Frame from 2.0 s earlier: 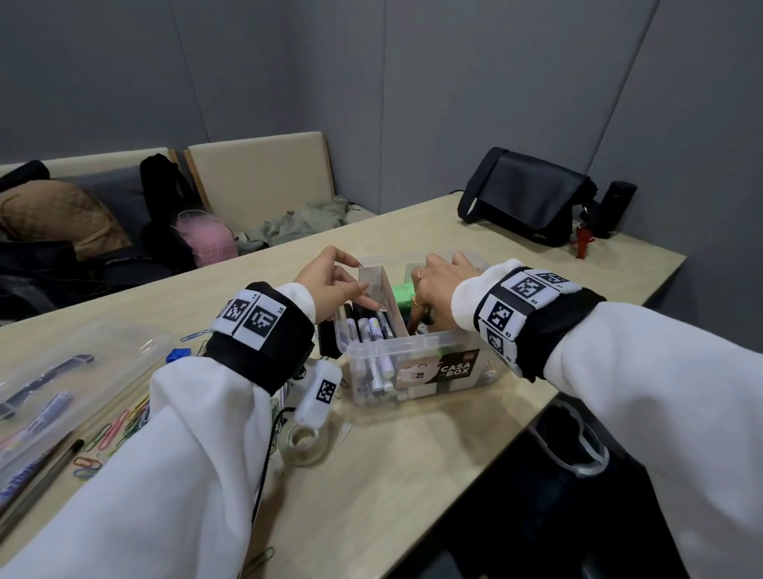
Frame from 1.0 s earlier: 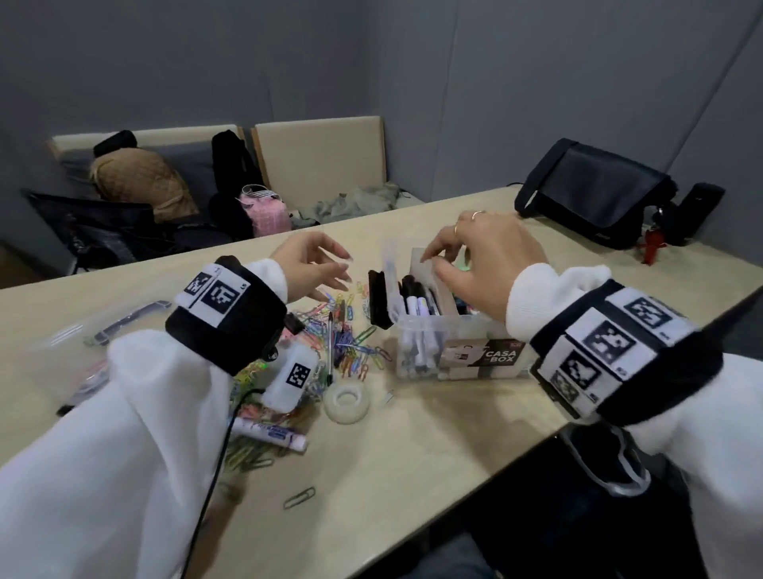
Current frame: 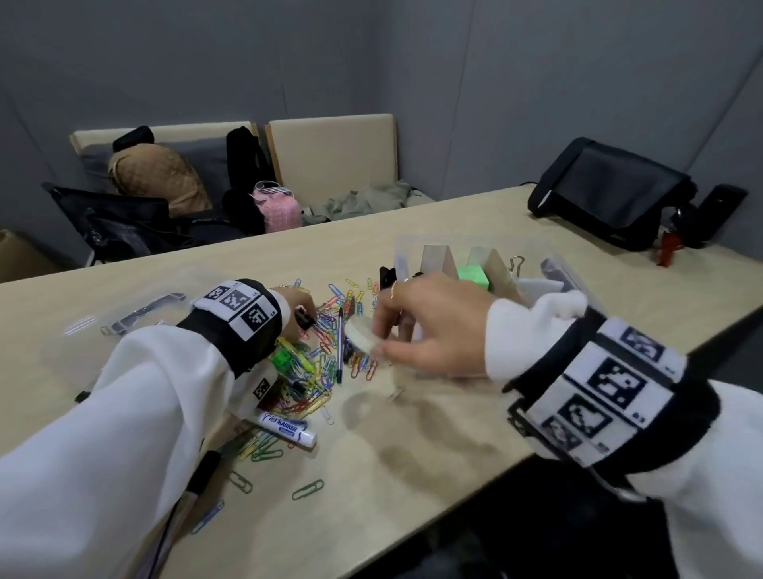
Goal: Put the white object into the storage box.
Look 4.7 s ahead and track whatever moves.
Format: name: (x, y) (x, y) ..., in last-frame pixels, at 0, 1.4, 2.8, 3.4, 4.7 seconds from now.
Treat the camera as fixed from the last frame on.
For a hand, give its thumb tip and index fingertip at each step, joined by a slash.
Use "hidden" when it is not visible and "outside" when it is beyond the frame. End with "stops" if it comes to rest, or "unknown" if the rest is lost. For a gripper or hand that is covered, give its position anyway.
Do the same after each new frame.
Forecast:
white tape roll: (362, 338) hidden (480, 306) stops
blue-capped marker: (284, 430) (284, 430) (261, 420) (253, 300) (49, 345)
black-capped marker: (185, 501) (185, 501) (116, 578) (89, 356) outside
left hand: (304, 333)/(315, 311) (303, 347)/(314, 329) (216, 464)/(188, 454) (156, 269)/(161, 288) (69, 394)/(30, 388)
right hand: (369, 351)/(376, 342) (468, 274)/(472, 274) (303, 435)/(315, 418) (270, 356)/(272, 352) (133, 381)/(129, 368)

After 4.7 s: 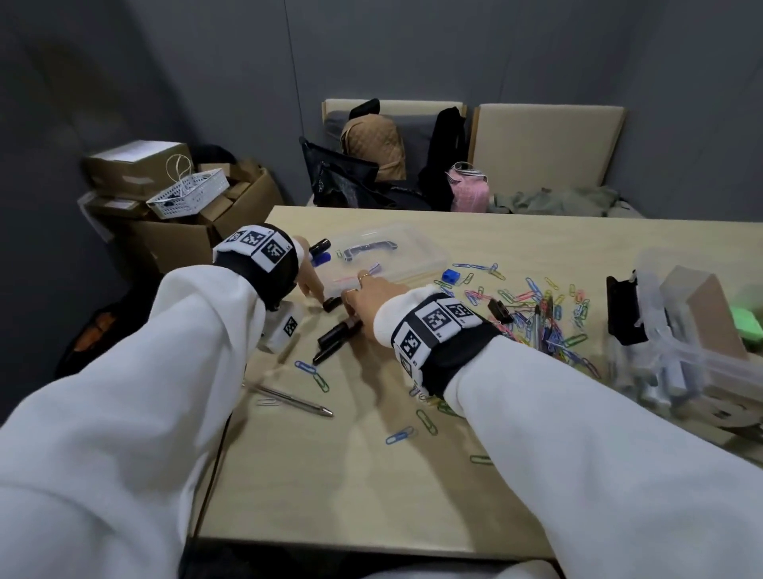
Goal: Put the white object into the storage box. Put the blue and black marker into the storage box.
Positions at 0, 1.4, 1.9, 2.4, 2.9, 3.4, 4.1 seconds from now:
blue-capped marker: (320, 259) (365, 208) (470, 179) (542, 175) (633, 205) (638, 224) (627, 225)
black-capped marker: (318, 248) (361, 197) (468, 169) (540, 173) (638, 204) (646, 223) (633, 225)
black-capped marker with printed label: (352, 289) (421, 255) (520, 267) (614, 256) outside (707, 311) (666, 322)
black pen and marker bunch: (337, 338) (473, 231) (585, 215) (633, 226) outside (745, 312) (701, 278)
left hand: (321, 299)/(301, 285) (393, 250)/(375, 248) (524, 206)/(492, 211) (605, 169)/(587, 177) (652, 101)/(648, 150) (650, 192)/(653, 182) (638, 197)/(638, 190)
right hand: (361, 305)/(356, 295) (466, 249)/(463, 252) (565, 217)/(574, 252) (589, 231)/(591, 268) outside (712, 296)/(696, 310) (693, 293)/(673, 308)

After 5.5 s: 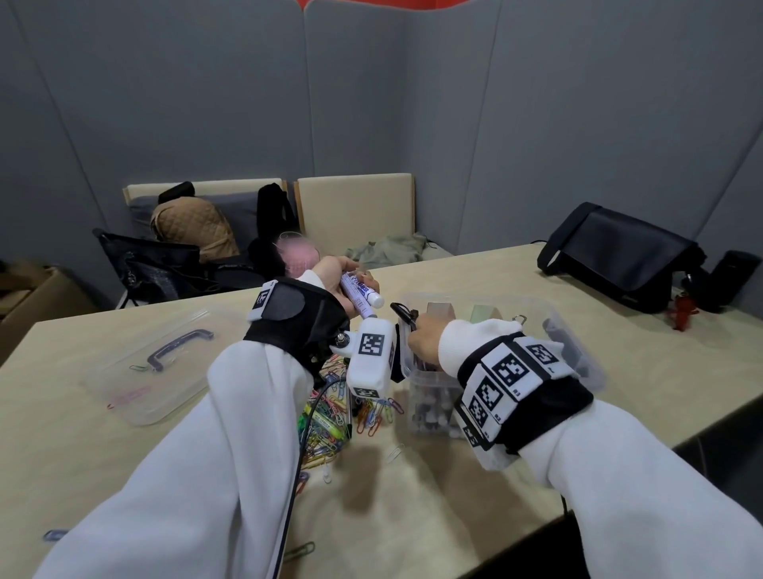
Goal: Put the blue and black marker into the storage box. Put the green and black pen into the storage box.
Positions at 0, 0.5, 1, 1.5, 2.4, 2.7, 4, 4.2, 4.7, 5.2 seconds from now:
blue-capped marker: (366, 293) (372, 293) (382, 301) (409, 284) (456, 324) (448, 346) (442, 355) stops
black-capped marker: (355, 296) (363, 299) (380, 310) (400, 296) (437, 353) (437, 353) (437, 353) (437, 353) hidden hidden
black pen and marker bunch: (407, 316) (439, 322) (445, 352) hidden hidden hidden hidden hidden hidden hidden
left hand: (360, 269)/(356, 266) (364, 272)/(360, 269) (376, 268)/(382, 281) (402, 243)/(414, 266) (416, 325)/(416, 302) (413, 320)/(418, 313) (417, 328)/(427, 323) (414, 327)/(432, 320) (339, 334)/(357, 339) (270, 393)/(294, 380)
right hand: (413, 337)/(419, 342) (449, 321)/(442, 333) (439, 320)/(451, 334) (399, 306)/(413, 325) (433, 338)/(458, 334) (436, 347)/(462, 329) (448, 330)/(461, 354) (448, 327)/(453, 356) (429, 322)/(432, 337) (352, 418)/(346, 412)

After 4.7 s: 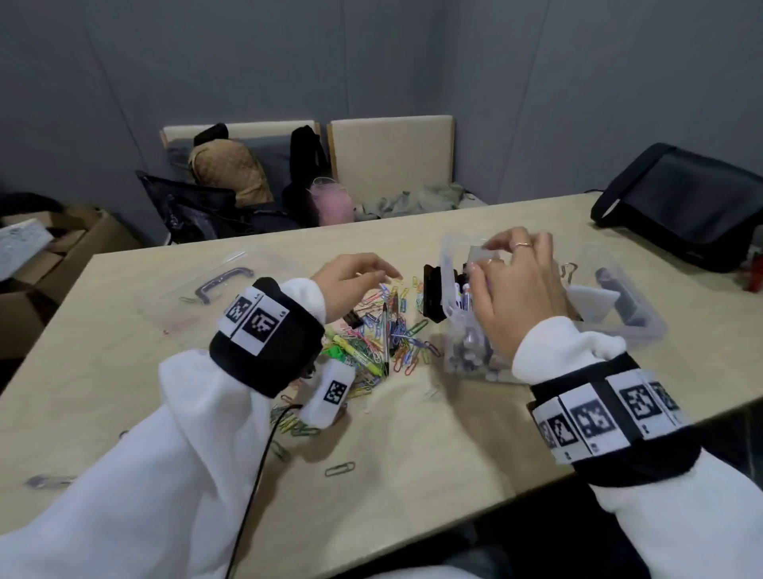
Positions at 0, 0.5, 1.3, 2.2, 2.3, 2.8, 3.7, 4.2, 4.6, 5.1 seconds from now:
green pen: hidden (348, 348) (349, 325) (290, 253) (287, 267) (270, 273) (250, 295) (300, 303) (312, 305) (349, 272)
black-capped clear pen: (386, 331) hidden hidden hidden hidden (331, 299) (262, 303) (309, 305) (324, 311) (355, 293)
clear ballpoint pen: hidden hidden hidden hidden hidden hidden (324, 332) (325, 294) (330, 292) (396, 259)
left hand: (382, 271)/(399, 277) (311, 327)/(334, 317) (324, 326)/(319, 321) (302, 246)/(315, 259) (308, 254)/(313, 269) (297, 259)/(298, 274) (265, 275)/(282, 283) (320, 290)/(332, 300) (339, 289)/(344, 303) (373, 262)/(391, 274)
right hand: (478, 261)/(479, 279) (391, 355)/(384, 350) (402, 339)/(403, 309) unknown

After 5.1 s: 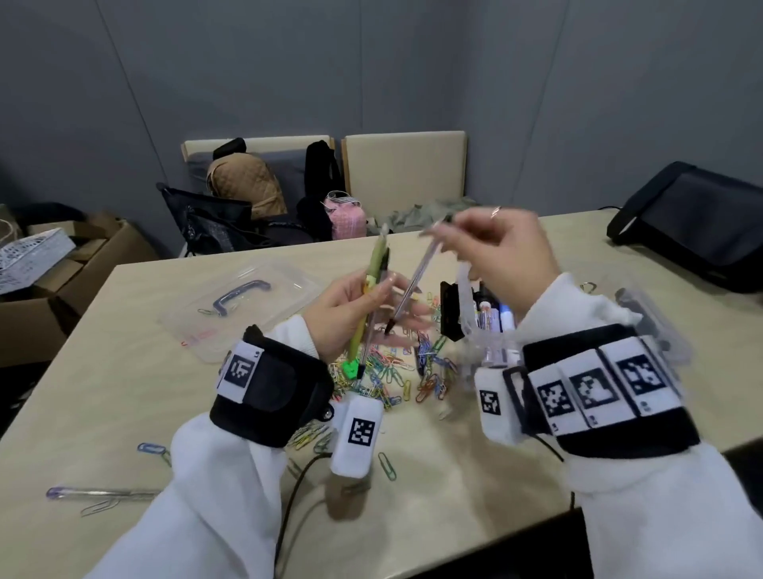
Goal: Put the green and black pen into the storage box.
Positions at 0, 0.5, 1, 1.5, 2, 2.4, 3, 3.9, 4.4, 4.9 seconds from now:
green pen: (368, 290) (438, 259) (476, 284) (498, 305) (507, 304) (507, 316) stops
black-capped clear pen: (373, 310) (450, 272) (483, 294) hidden hidden hidden hidden hidden hidden hidden
clear ballpoint pen: (416, 278) (526, 279) hidden hidden hidden hidden hidden hidden hidden hidden
left hand: (393, 281)/(410, 293) (438, 242)/(444, 229) (488, 274)/(509, 267) (525, 281)/(527, 293) (531, 275)/(523, 300) (531, 255)/(503, 270) (335, 268)/(345, 276) (302, 334)/(307, 330) (300, 327)/(312, 322) (308, 354)/(310, 347)
right hand: (430, 228)/(429, 237) (538, 268)/(523, 267) (533, 307)/(535, 307) (520, 307)/(527, 308) (515, 306)/(528, 307) (516, 316)/(529, 306) (433, 288)/(424, 273) (323, 384)/(319, 364) (318, 377)/(316, 352) (331, 350)/(320, 354)

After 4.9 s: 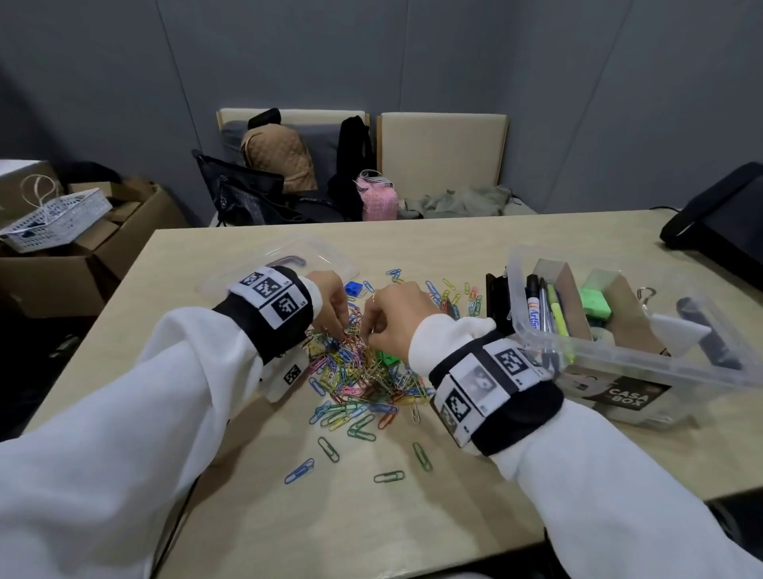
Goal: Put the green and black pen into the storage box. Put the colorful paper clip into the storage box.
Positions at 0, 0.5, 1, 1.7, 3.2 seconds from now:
green and yellow paper clips: (368, 338) (498, 293) (660, 264) hidden hidden
red and yellow paper clips: (349, 333) (374, 316) (530, 258) (690, 328) (711, 338)
left hand: (345, 336)/(347, 328) (374, 308)/(379, 301) (513, 255)/(523, 248) (684, 317)/(700, 310) (679, 354)/(651, 359)
right hand: (372, 334)/(360, 337) (501, 282)/(500, 278) (672, 248)/(679, 242) (692, 332)/(704, 330) (689, 310)/(685, 326)

